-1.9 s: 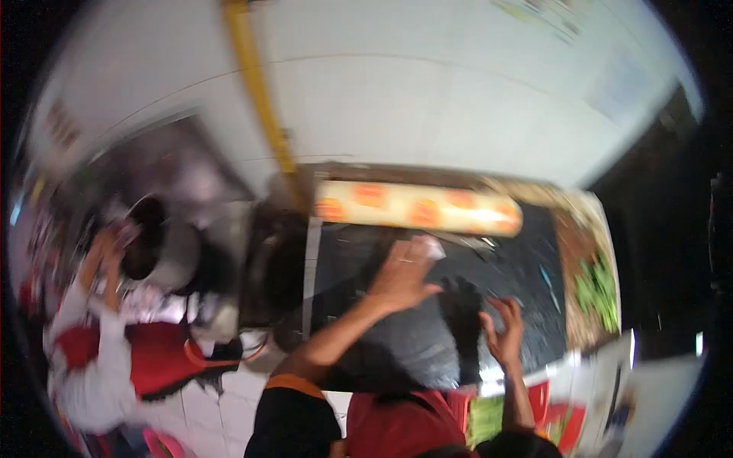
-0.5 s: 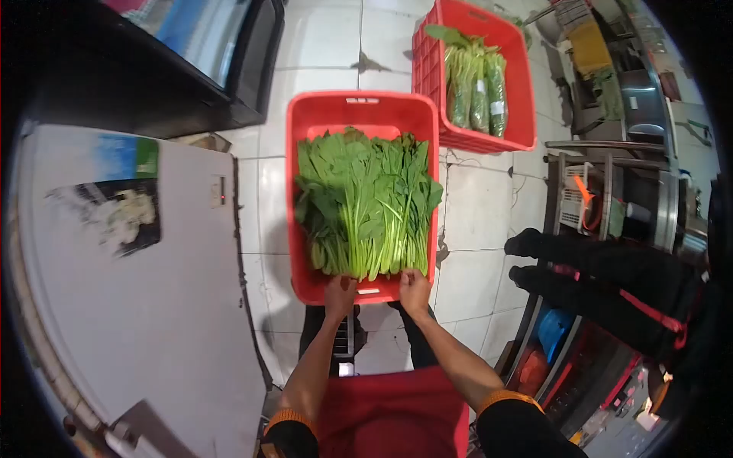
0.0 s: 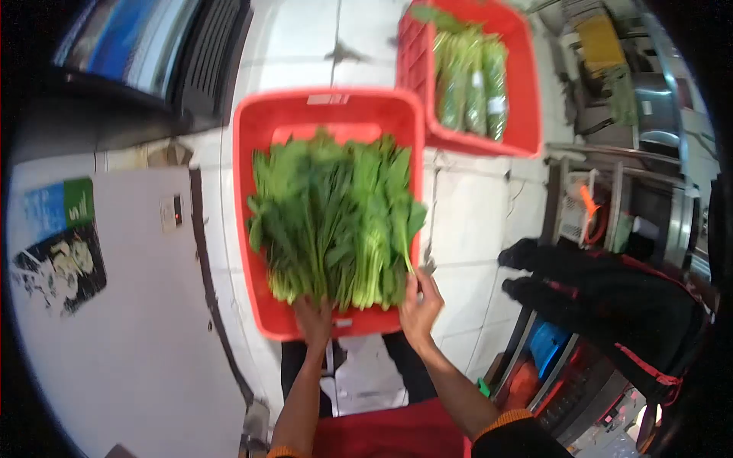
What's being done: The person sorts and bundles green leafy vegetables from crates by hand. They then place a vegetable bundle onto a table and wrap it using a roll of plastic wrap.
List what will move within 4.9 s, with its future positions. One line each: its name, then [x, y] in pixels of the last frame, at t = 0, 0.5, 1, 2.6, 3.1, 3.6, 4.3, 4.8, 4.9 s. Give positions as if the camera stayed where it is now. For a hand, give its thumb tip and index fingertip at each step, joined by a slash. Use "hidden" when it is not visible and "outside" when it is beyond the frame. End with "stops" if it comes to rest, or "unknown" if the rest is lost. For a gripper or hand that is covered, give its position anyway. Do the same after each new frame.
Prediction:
thin leafy green stalk: [403, 231] [489, 1] hidden hidden hidden hidden hidden hidden hidden
long leafy green stalk: hidden hidden [398, 244] [430, 290] [313, 322] hidden hidden hidden hidden
left hand: [324, 299]/[308, 297] [332, 298]/[309, 293] [332, 298]/[307, 290] [322, 305]/[313, 299] [328, 353]/[333, 332] unknown
right hand: [412, 276]/[415, 269] [606, 58]/[606, 60] [381, 302]/[382, 297] [439, 341]/[446, 317] [387, 379]/[386, 364] unknown

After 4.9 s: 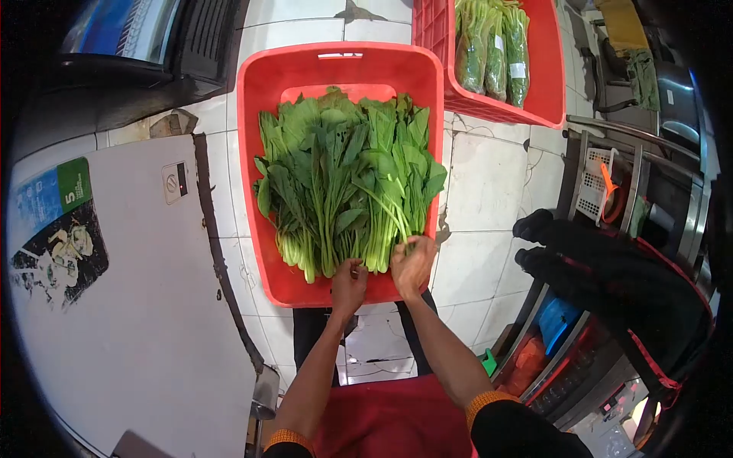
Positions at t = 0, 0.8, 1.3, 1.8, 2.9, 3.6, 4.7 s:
bunch of leafy greens: hidden hidden hidden hidden [357, 215] [336, 221] [285, 241]
pale-stemmed leafy green stalk: [389, 208] [439, 213] outside hidden hidden hidden hidden
left hand: [363, 266]/[359, 261] [347, 287]/[351, 272] [307, 333]/[304, 332] [319, 263]/[303, 256] [336, 262]/[324, 256] [346, 275]/[351, 264] [289, 273]/[311, 261]
right hand: [408, 244]/[416, 238] [507, 254]/[500, 232] [630, 76]/[618, 76] [376, 263]/[396, 254] [359, 273]/[362, 257] [357, 306]/[366, 283] [395, 278]/[403, 268]

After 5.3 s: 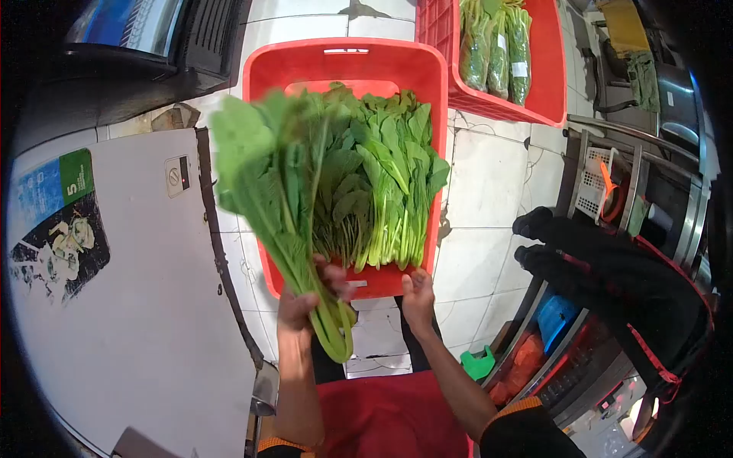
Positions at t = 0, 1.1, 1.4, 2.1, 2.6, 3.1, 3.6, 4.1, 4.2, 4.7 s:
bunch of leafy greens: [292, 218] [272, 200] [247, 242] [270, 251] [279, 250] [285, 247] [283, 248] [289, 254] [294, 255] [306, 251]
small green stem piece: hidden [417, 342] [600, 120] hidden hidden hidden hidden hidden hidden hidden
left hand: [318, 288]/[323, 249] [312, 263]/[314, 237] [259, 271]/[269, 249] [301, 300]/[301, 272] [302, 292]/[312, 270] [306, 288]/[313, 268] [305, 287]/[316, 270] [314, 297]/[327, 267] [318, 294]/[332, 267] [328, 283]/[350, 266]
right hand: [406, 277]/[413, 270] [381, 342]/[385, 323] [568, 99]/[586, 82] [389, 257]/[413, 251] [417, 273]/[410, 267] [439, 277]/[439, 263] [491, 283]/[494, 267] [418, 332]/[423, 325] [384, 345]/[381, 342] [346, 342]/[361, 309]

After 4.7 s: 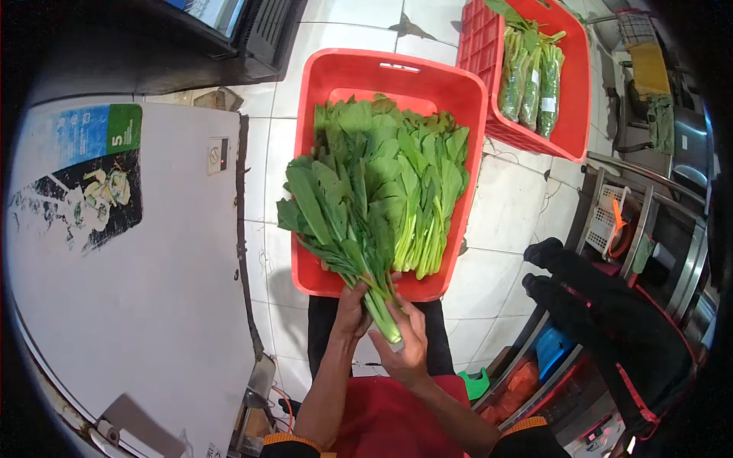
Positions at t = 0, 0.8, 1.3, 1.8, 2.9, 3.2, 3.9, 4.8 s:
bunch of leafy greens: [346, 243] [305, 305] [215, 282] [191, 267] [289, 237] [294, 250] [349, 248] [342, 246]
left hand: [362, 275]/[381, 263] [336, 328]/[348, 328] [271, 352]/[299, 352] [209, 323]/[243, 270] [332, 284]/[329, 264] [327, 289]/[328, 273] [370, 288]/[388, 273] [339, 311]/[366, 275]
right hand: [374, 331]/[391, 302] [387, 442]/[375, 434] unknown

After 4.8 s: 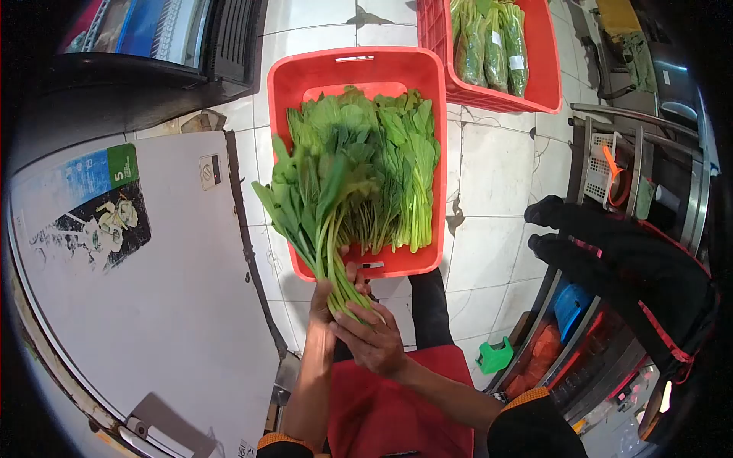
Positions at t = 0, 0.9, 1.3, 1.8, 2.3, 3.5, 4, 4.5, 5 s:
bunch of leafy greens: [317, 223] [268, 260] [318, 253] [291, 254] [265, 269] [240, 258] [243, 248] [219, 279] [218, 288]
left hand: [321, 280]/[347, 247] [288, 312]/[297, 282] [325, 293]/[345, 261] [320, 304]/[337, 268] [291, 312]/[302, 278] [275, 302]/[287, 278] [282, 298]/[288, 280] [251, 336]/[263, 319] [250, 341]/[258, 323]
right hand: [337, 342]/[338, 321] [432, 258]/[440, 241] [377, 333]/[381, 310] [351, 356]/[354, 314] [421, 364]/[393, 291] [396, 257]/[393, 248] [334, 346]/[328, 327] [312, 224]/[323, 232] [331, 230]/[341, 218]

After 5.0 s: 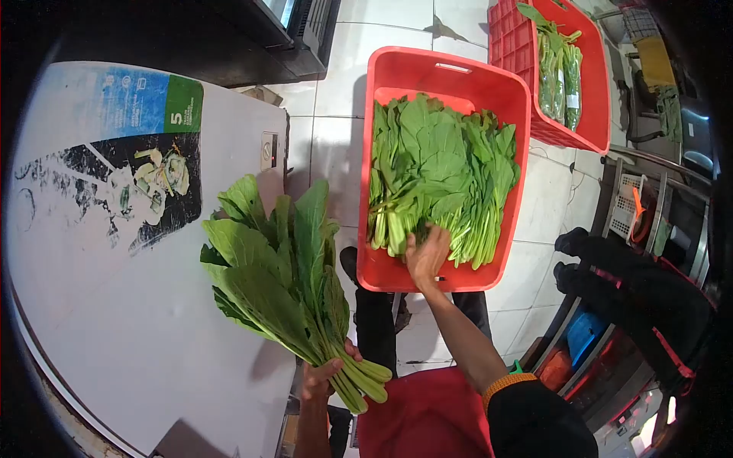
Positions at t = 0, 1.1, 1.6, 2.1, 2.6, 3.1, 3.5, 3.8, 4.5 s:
bunch of leafy greens: [292, 292] [322, 286] [340, 279] [351, 315] [313, 309] [332, 314] [328, 318] [334, 317] [380, 309]
short leafy green stalk: hidden [503, 209] [526, 233] hidden hidden hidden hidden hidden hidden
left hand: [338, 360]/[342, 336] [367, 357]/[367, 334] [388, 341]/[388, 325] [398, 354]/[412, 338] [362, 367]/[377, 353] [365, 360]/[373, 353] [363, 370]/[373, 362] [374, 372]/[379, 358] [410, 373]/[426, 348]
right hand: [415, 237]/[427, 226] [489, 222]/[486, 219] [530, 235]/[531, 228] unknown

